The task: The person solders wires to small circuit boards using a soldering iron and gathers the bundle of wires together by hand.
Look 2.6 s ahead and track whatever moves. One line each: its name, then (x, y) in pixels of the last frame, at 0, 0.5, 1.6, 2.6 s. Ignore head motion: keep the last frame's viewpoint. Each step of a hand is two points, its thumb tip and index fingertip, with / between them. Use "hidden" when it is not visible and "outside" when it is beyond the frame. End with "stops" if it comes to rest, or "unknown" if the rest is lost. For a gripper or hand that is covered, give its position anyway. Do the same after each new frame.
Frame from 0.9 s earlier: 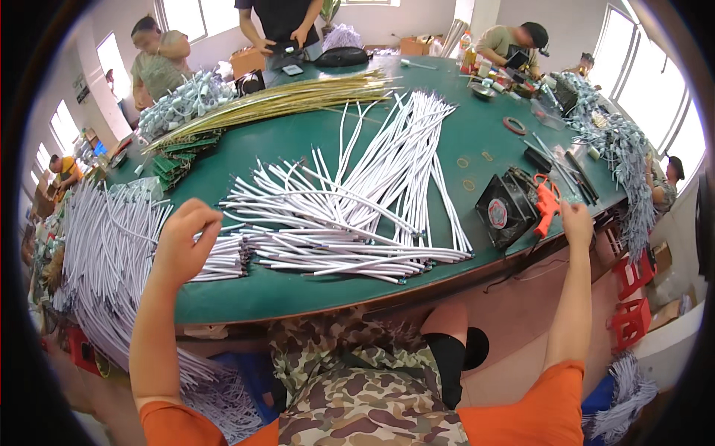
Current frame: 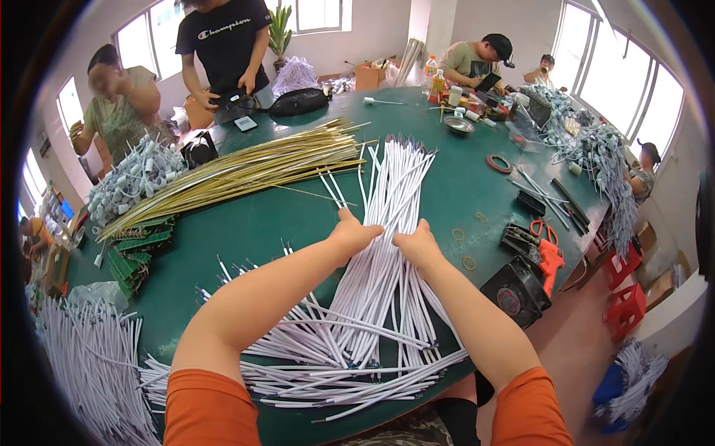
bundle of white wires: (381, 265) (372, 265) (385, 256) (311, 155)
left hand: (381, 233)/(342, 213) (393, 212)/(376, 230) (430, 154)/(432, 155) outside
right hand: (394, 237)/(417, 229) (380, 234)/(370, 234) (402, 189)/(389, 183) outside

